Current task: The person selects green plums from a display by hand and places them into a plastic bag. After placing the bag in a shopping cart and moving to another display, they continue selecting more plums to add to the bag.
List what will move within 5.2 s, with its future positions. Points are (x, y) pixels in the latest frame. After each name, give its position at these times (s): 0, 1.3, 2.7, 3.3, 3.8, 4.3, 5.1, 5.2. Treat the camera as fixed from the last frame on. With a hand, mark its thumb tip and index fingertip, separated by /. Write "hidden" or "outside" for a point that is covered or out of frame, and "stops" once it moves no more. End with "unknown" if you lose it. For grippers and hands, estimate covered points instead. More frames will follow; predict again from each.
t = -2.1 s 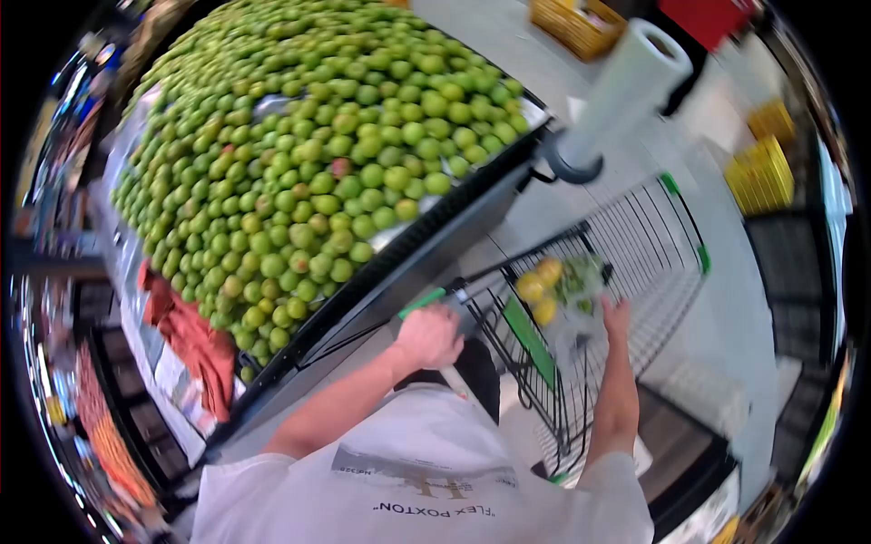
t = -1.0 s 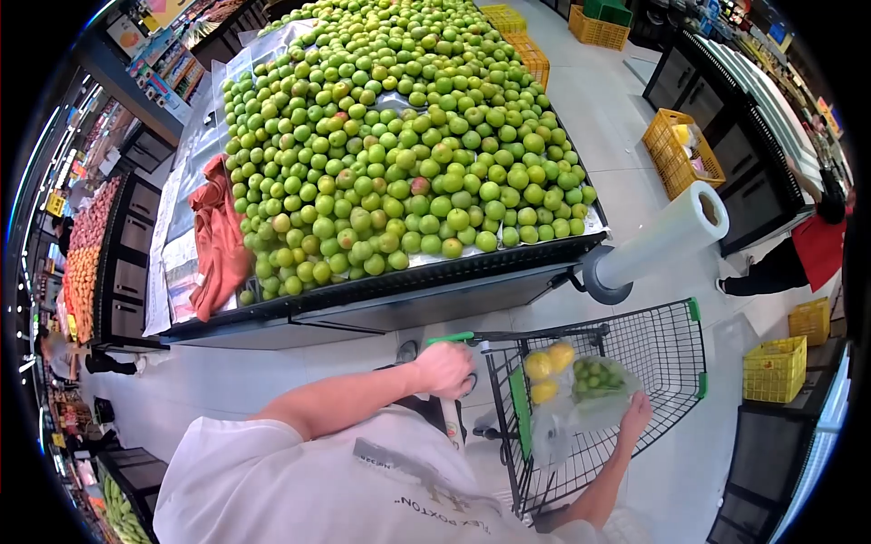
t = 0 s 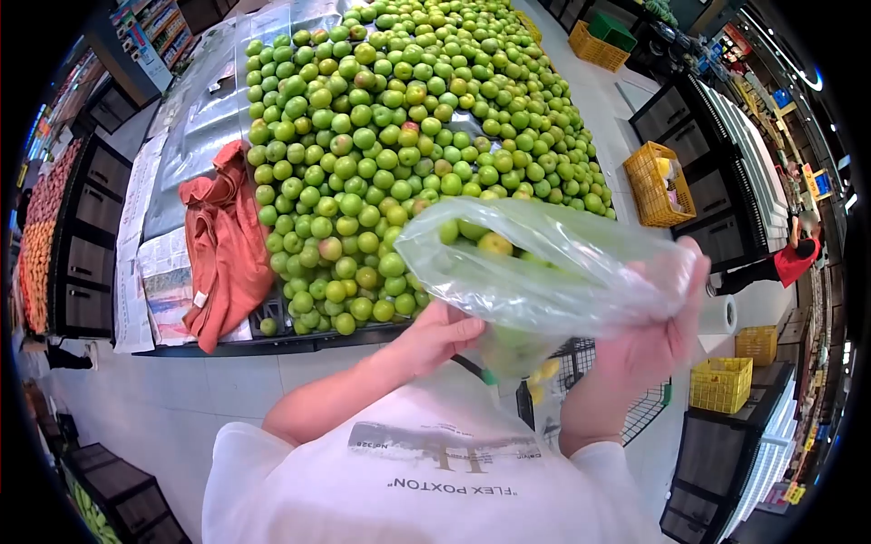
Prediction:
clear plastic bag of green plums: (538, 279) (434, 202) (445, 210) (437, 213) (431, 204) (435, 206) (443, 209) (443, 208)
left hand: (478, 325)/(493, 294) (378, 218)/(374, 213) (381, 214)/(377, 210) (362, 207)/(356, 204) (360, 198)/(356, 196) (370, 212)/(364, 208) (378, 214)/(372, 213) (375, 216)/(369, 215)
right hand: (700, 281)/(681, 255) (507, 166)/(515, 150) (398, 226)/(383, 203) (496, 129)/(490, 100) (495, 127)/(500, 110) (424, 237)/(413, 215) (388, 261)/(380, 243) (386, 269)/(379, 246)

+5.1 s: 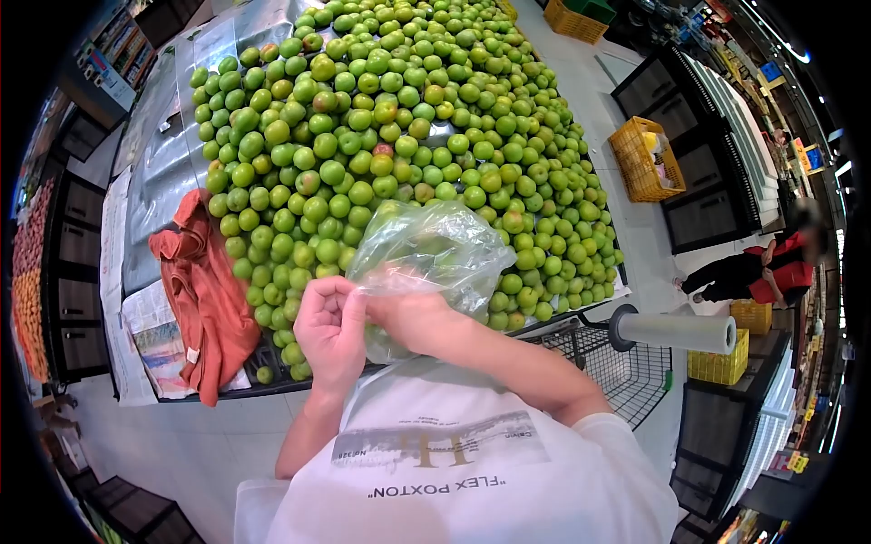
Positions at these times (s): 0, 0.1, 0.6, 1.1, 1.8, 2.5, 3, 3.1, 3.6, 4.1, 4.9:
clear plastic bag of green plums: (429, 265) (429, 263) (421, 276) (413, 276) (419, 268) (407, 265) (422, 272) (420, 271) (414, 273) (370, 269) (386, 271)
pair of green plums: hidden hidden hidden hidden hidden hidden (484, 181) (469, 137) (444, 145) hidden hidden
green plum: hidden hidden hidden hidden hidden hidden hidden hidden hidden (238, 157) (269, 82)
left hand: (358, 289)/(351, 286) (354, 291)/(347, 288) (340, 295)/(331, 291) (336, 290)/(329, 284) (371, 312)/(349, 298) (373, 289)/(369, 255) (377, 319)/(397, 289) (376, 317)/(395, 285) (358, 316)/(385, 285) (245, 175)/(242, 139) (245, 105)/(266, 67)
right hand: (376, 316)/(364, 296) (375, 326)/(364, 301) (449, 182)/(443, 154) (482, 160)/(490, 135) (399, 311)/(380, 264) (401, 280)/(377, 250) (504, 143)/(454, 158) (475, 124)/(460, 124) (448, 164)/(440, 131) (427, 266)/(419, 249) (407, 291)/(390, 267)

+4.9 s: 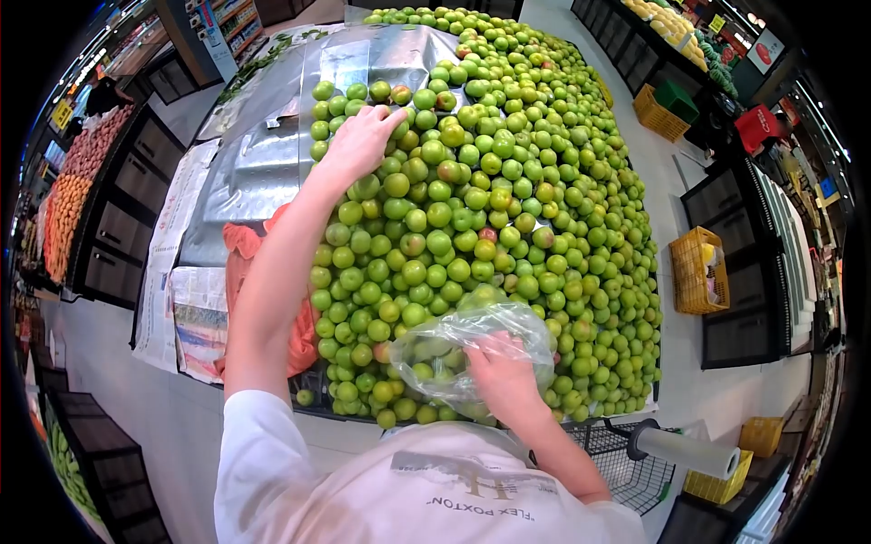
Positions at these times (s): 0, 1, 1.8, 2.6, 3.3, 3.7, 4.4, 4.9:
clear plastic bag of green plums: (465, 351) (491, 352) (492, 352) (505, 353) (482, 359) (480, 349) (486, 351) (493, 359)
green plum: hidden hidden hidden (492, 361) (354, 91) (363, 71) (358, 77) (358, 77)
pair of green plums: hidden hidden hidden hidden hidden hidden (546, 416) (445, 111)
left hand: (369, 141)/(399, 112) (477, 356)/(501, 328) (482, 356)/(492, 330) (491, 366)/(499, 347) (361, 95)/(356, 79) (362, 76)/(369, 62) (427, 250)/(430, 240) (478, 397)/(479, 390)
right hand: (479, 373)/(470, 348) (513, 340)/(514, 314) (513, 350)/(517, 318) (515, 352)/(523, 320) (507, 351)/(520, 319) (496, 372)/(508, 333) (554, 444)/(515, 405) (419, 120)/(444, 99)

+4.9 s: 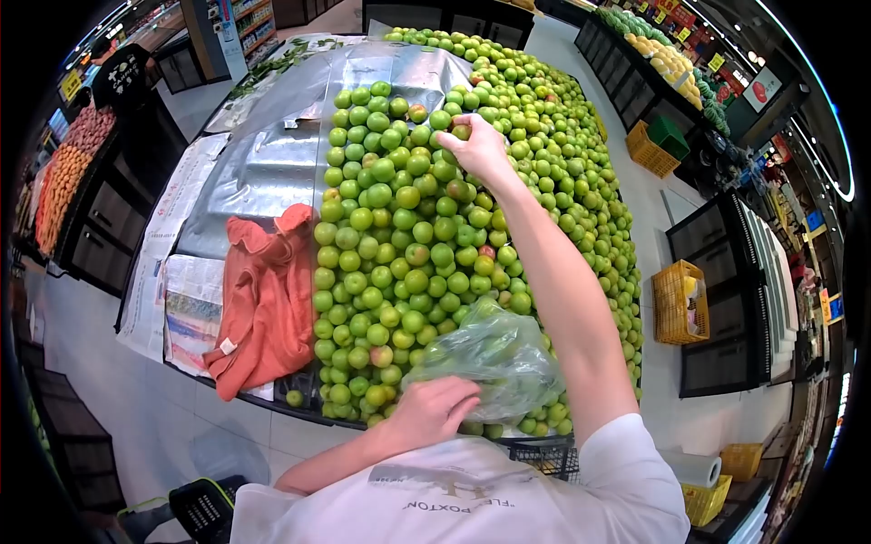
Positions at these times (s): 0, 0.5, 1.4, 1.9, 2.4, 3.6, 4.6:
green plum: hidden hidden hidden hidden (502, 394) (538, 274) hidden
left hand: (475, 400)/(477, 393) (473, 401)/(479, 386) (480, 363)/(497, 343) (486, 372)/(501, 354) (468, 400)/(486, 378) (455, 403)/(467, 393) (519, 283)/(523, 267)
right hand: (436, 138)/(459, 121) (437, 150)/(457, 121) (522, 364)/(528, 355) (508, 382)/(517, 372) (498, 410)/(501, 380) (525, 279)/(536, 262) (483, 390)/(485, 369)

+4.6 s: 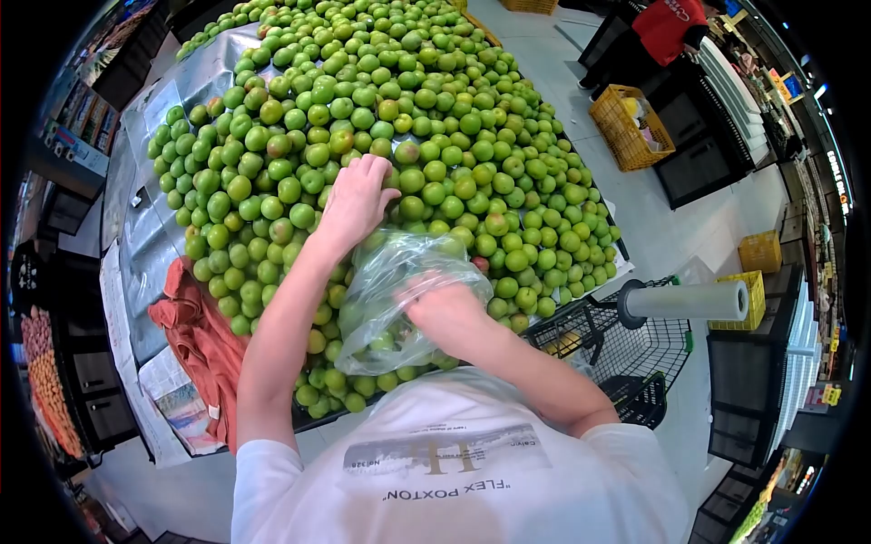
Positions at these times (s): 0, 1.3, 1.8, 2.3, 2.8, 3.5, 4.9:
green plum: hidden (419, 324) (392, 318) (441, 130) (424, 126) hidden hidden
left hand: (393, 192)/(386, 173) (395, 347)/(393, 315) (367, 325)/(368, 291) (368, 330)/(376, 305) (364, 333)/(378, 307) (411, 321)/(421, 288) (407, 282)/(410, 247)
right hand: (421, 322)/(411, 299) (430, 341)/(412, 315) (410, 328)/(387, 303) (434, 143)/(445, 120) (422, 141)/(431, 113) (432, 292)/(430, 259) (430, 316)/(417, 297)

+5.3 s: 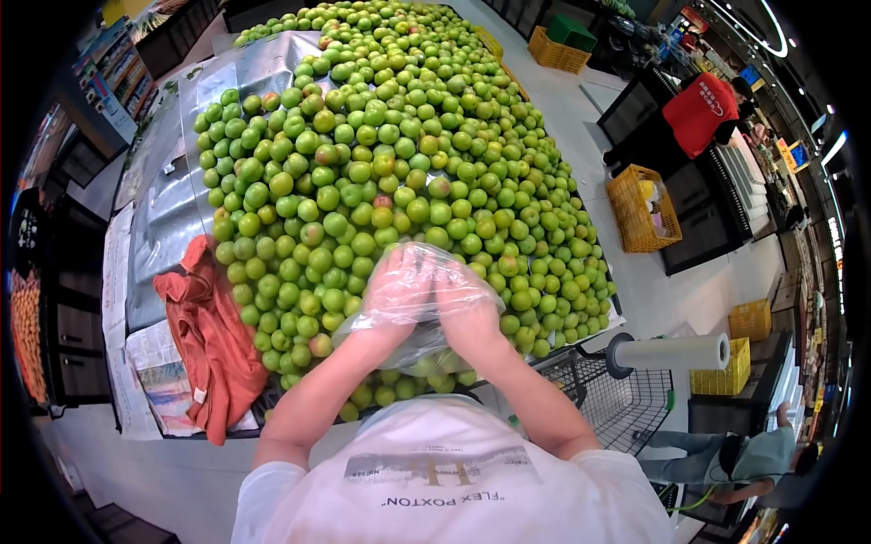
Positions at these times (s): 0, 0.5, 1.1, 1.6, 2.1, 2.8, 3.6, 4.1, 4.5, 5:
pair of green plums: hidden hidden (366, 244) (411, 177) hidden hidden hidden hidden hidden hidden
green plum: hidden hidden hidden hidden hidden (427, 337) (470, 152) hidden hidden hidden
left hand: (420, 286)/(428, 258) (391, 303)/(396, 276) (383, 261)/(384, 230) (409, 194)/(411, 172) (387, 241)/(389, 224) (410, 305)/(425, 284) (411, 305)/(419, 273) (430, 325)/(441, 304) (419, 328)/(430, 303) (413, 366)/(410, 343)
right hand: (446, 297)/(440, 272) (424, 289)/(411, 253) (419, 289)/(409, 268) (412, 318)/(404, 301) (433, 298)/(429, 264) (437, 350)/(425, 317) (472, 160)/(475, 138) (418, 347)/(407, 336) (432, 313)/(421, 292) (422, 297)/(421, 294)

